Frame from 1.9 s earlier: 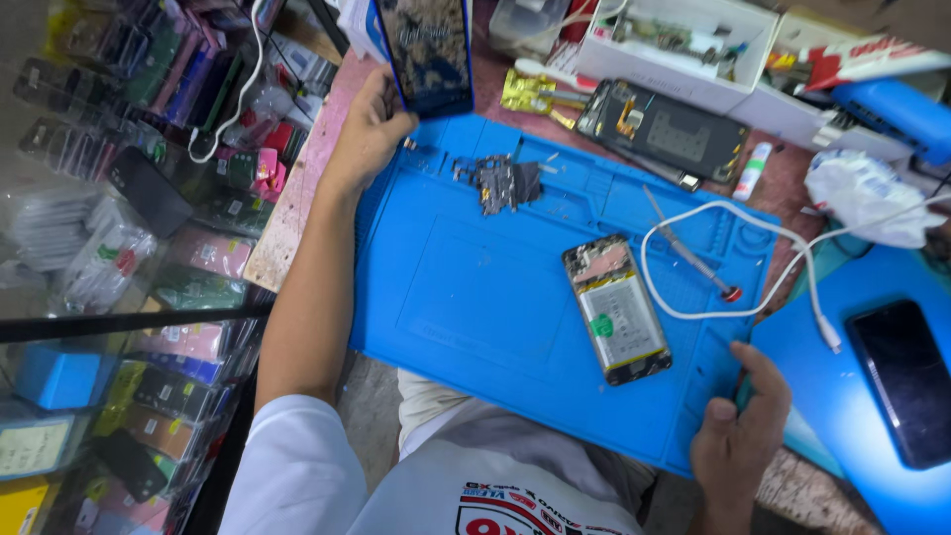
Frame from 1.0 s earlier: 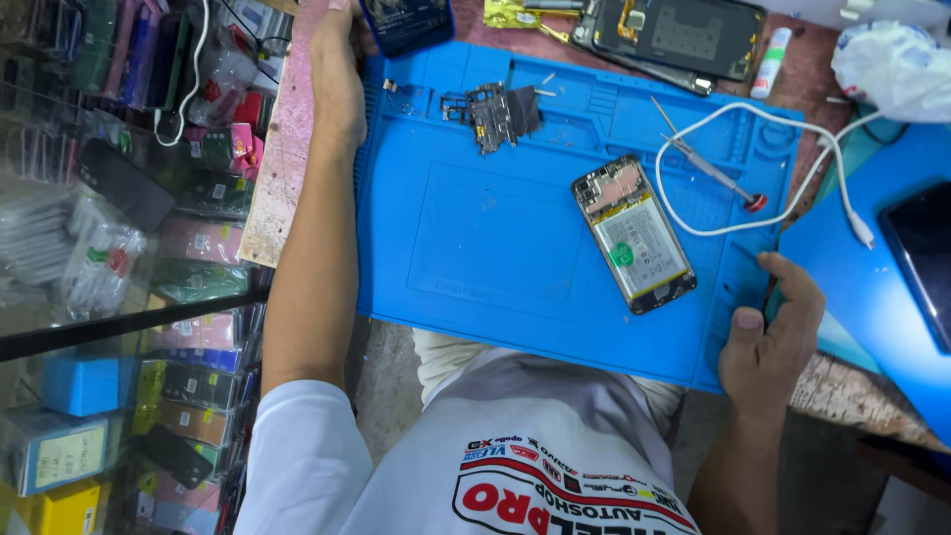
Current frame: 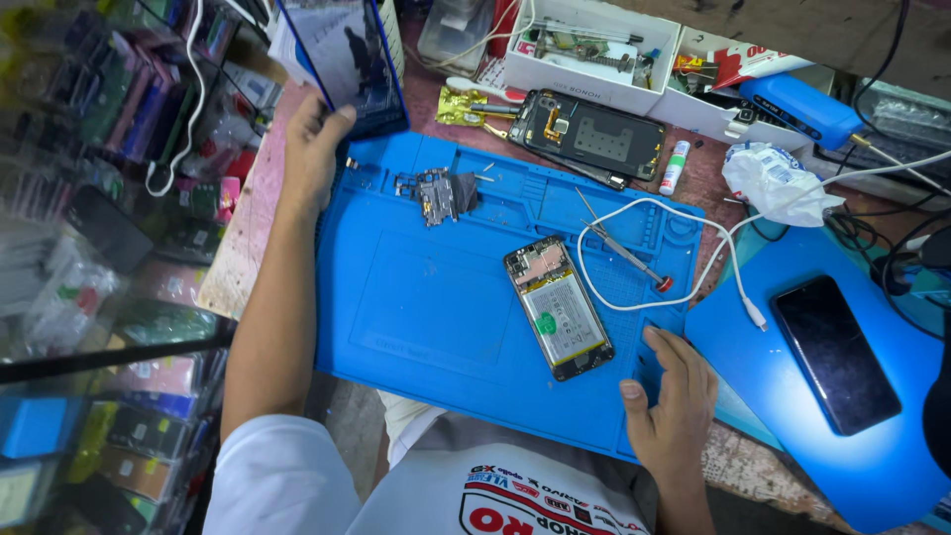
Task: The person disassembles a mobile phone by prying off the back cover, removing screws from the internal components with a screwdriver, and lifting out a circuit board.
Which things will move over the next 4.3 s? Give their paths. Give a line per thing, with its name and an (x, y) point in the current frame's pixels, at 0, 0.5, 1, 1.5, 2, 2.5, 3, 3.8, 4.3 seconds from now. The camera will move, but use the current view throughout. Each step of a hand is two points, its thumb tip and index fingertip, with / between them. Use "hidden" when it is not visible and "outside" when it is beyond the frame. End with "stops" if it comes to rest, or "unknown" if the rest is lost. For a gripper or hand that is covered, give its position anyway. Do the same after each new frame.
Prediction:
silver phone battery with green tab: (563, 320) (563, 320) (563, 320) (563, 320) (563, 320) (563, 320) (559, 321) (545, 326) (544, 325)
left hand: (346, 108)/(351, 94) (336, 112)/(346, 111) (336, 112)/(349, 107) (325, 110)/(333, 127) (335, 117)/(344, 96) (341, 133)/(348, 116) (340, 114)/(346, 114) (345, 130)/(350, 111) (329, 110)/(343, 126)
right hand: (622, 378)/(650, 334) (620, 368)/(653, 329) (623, 364)/(657, 327) (618, 361)/(654, 326) (618, 365)/(654, 327) (586, 390)/(619, 343) (575, 387)/(602, 348) (563, 402)/(589, 361) (559, 400)/(581, 359)

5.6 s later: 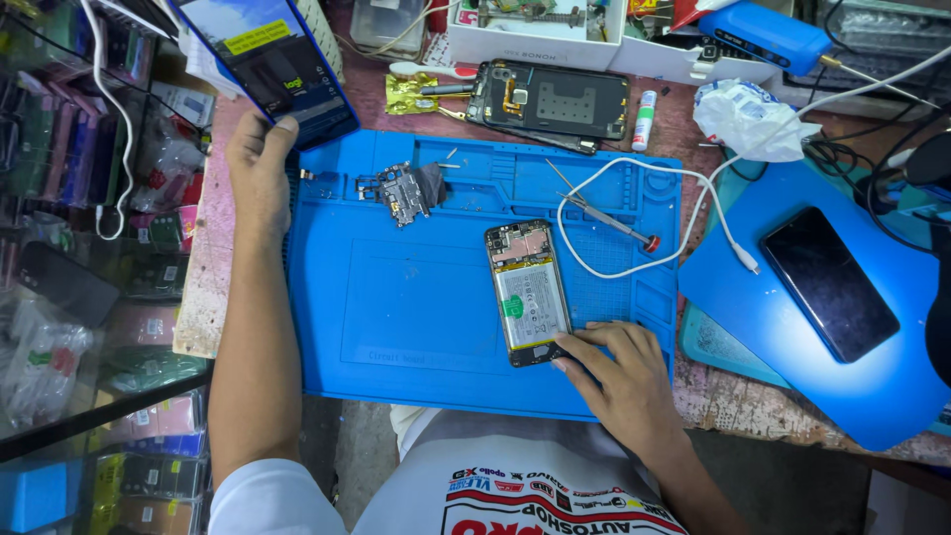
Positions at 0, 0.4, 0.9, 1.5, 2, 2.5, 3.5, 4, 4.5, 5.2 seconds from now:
flat brown pry tool: hidden hidden hidden (661, 384) (660, 296) (657, 283) stops
left hand: (288, 122)/(292, 110) (277, 106)/(293, 133) (251, 112)/(284, 128) (295, 149)/(269, 102) (342, 139)/(280, 86) (319, 135)/(287, 93) (306, 117)/(295, 84) (300, 127)/(304, 110) (265, 106)/(293, 144) (281, 105)/(302, 116)
right hand: (559, 368)/(561, 335) (553, 369)/(559, 326) (558, 355)/(566, 316) (639, 382)/(660, 365) (645, 305)/(676, 277) (613, 318)/(654, 280) (613, 322)/(647, 283) stops

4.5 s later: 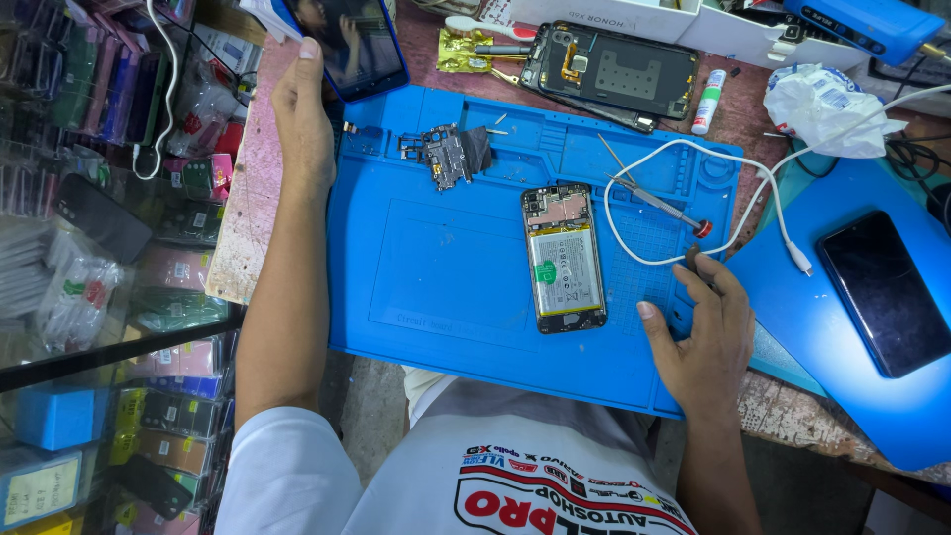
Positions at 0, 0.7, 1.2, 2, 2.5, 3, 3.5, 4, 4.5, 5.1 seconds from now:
opened phone with exposed circuit board: (563, 257) (563, 257) (563, 257) (563, 257) (563, 257) (558, 266) (572, 275) (550, 294) stops
silver phone battery with green tab: (566, 270) (566, 270) (566, 270) (566, 270) (566, 270) (560, 279) (574, 293) (551, 294) (540, 287) (539, 290)
left hand: (305, 47)/(329, 92) (321, 48)/(341, 62) (304, 46)/(330, 81) (310, 51)/(331, 81) (298, 62)/(269, 34) (519, 253)/(539, 183) (559, 270)/(535, 194) (551, 306)/(564, 234) (543, 323)/(539, 244) (544, 326)/(539, 250)
right hand: (640, 309)/(680, 271) (641, 308)/(679, 272) (640, 307)/(679, 273) (639, 311)/(678, 274) (670, 316)/(692, 295) (544, 346)/(596, 280) (554, 347)/(618, 293) (648, 294)/(651, 280) (645, 304)/(645, 286) (633, 307)/(641, 293)

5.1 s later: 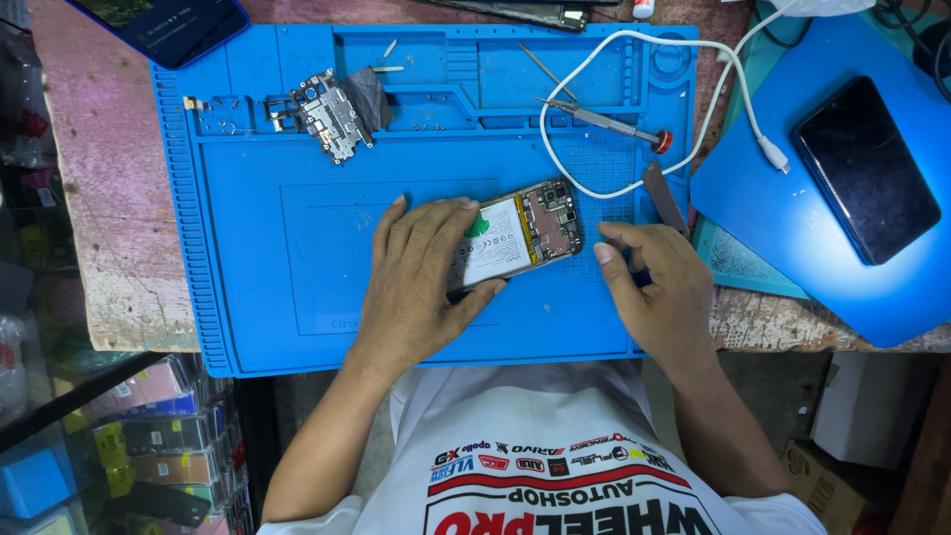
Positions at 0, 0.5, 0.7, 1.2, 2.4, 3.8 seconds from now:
opened phone with exposed circuit board: (501, 239) (486, 265) (490, 235) (465, 239) (467, 218) (467, 228)
silver phone battery with green tab: (490, 244) (478, 279) (489, 263) (486, 252) (490, 235) (522, 212)
left hand: (501, 290)/(475, 207) (480, 281)/(457, 235) (483, 245)/(484, 206) (405, 307)/(468, 183) (415, 264)/(477, 166) (388, 244)/(453, 169)
right hand: (600, 248)/(607, 229) (597, 262)/(603, 242) (583, 271)/(593, 250) (511, 268)/(521, 251) (503, 310)/(517, 302) (552, 229)/(578, 234)

